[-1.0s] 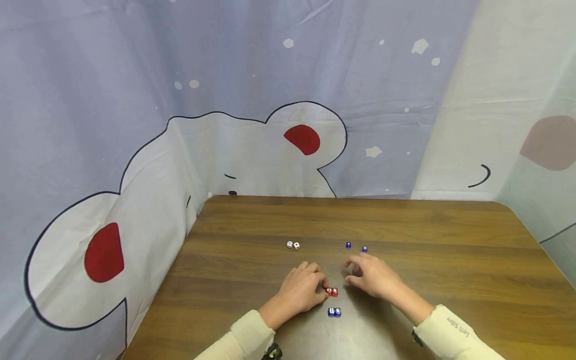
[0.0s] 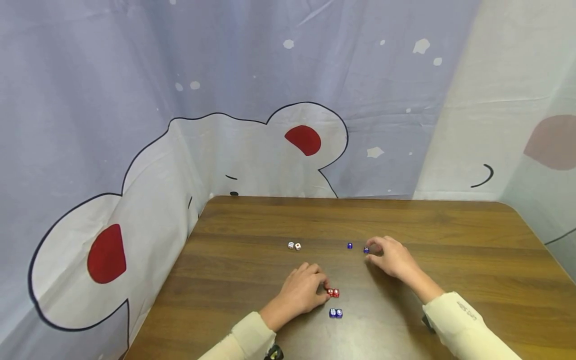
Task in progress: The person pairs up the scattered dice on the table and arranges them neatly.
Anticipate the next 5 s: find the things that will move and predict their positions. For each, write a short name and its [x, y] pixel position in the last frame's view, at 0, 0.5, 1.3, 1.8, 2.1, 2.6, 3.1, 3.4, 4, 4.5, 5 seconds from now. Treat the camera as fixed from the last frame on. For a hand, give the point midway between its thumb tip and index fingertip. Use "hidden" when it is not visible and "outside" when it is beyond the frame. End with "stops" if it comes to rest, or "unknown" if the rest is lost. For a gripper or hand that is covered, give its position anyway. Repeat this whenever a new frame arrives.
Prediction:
blue die: [366, 250] [366, 250] [359, 259] [351, 265] [348, 268] [343, 272] [340, 276] stops
blue die: [350, 245] [350, 245] [350, 245] [350, 245] [350, 245] [350, 245] [350, 245] [350, 245] [349, 245] [350, 245] [339, 253]
left hand: [324, 291] [324, 291] [324, 292] [324, 292] [322, 286] [326, 262] [335, 247] [340, 244] [344, 244] [344, 245] [333, 251]
right hand: [361, 249] [362, 251] [355, 259] [348, 266] [344, 269] [340, 273] [337, 276] stops

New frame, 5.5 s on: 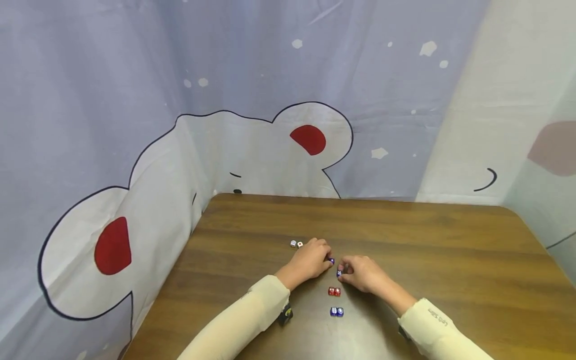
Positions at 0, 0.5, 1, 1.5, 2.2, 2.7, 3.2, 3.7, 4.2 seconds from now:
left hand: [326, 259] [322, 267] stops
right hand: [337, 273] [335, 273] [332, 273] [333, 272] [333, 271] [333, 270] [320, 245] [305, 241] [299, 243]

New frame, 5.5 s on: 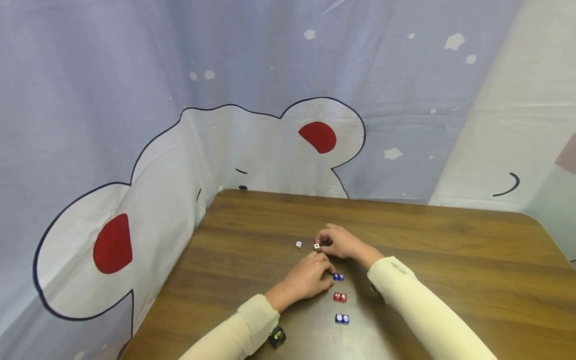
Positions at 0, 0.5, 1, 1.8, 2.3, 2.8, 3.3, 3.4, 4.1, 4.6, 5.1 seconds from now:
white die with red dot on top: [317, 246] [326, 250] [333, 255] [339, 261] [342, 262] stops
white die with blue dots on top: [299, 244] [299, 244] [299, 244] [299, 244] [299, 244] [299, 244] [299, 244] [299, 244] [301, 245] [315, 253] [333, 262]
left hand: [330, 276] [330, 276] [328, 273] [308, 253] [300, 244] [297, 243] [297, 243] [297, 243] [299, 246] [313, 254] [329, 261]
right hand: [316, 247] [326, 251] [333, 256] [338, 261] [341, 263] stops

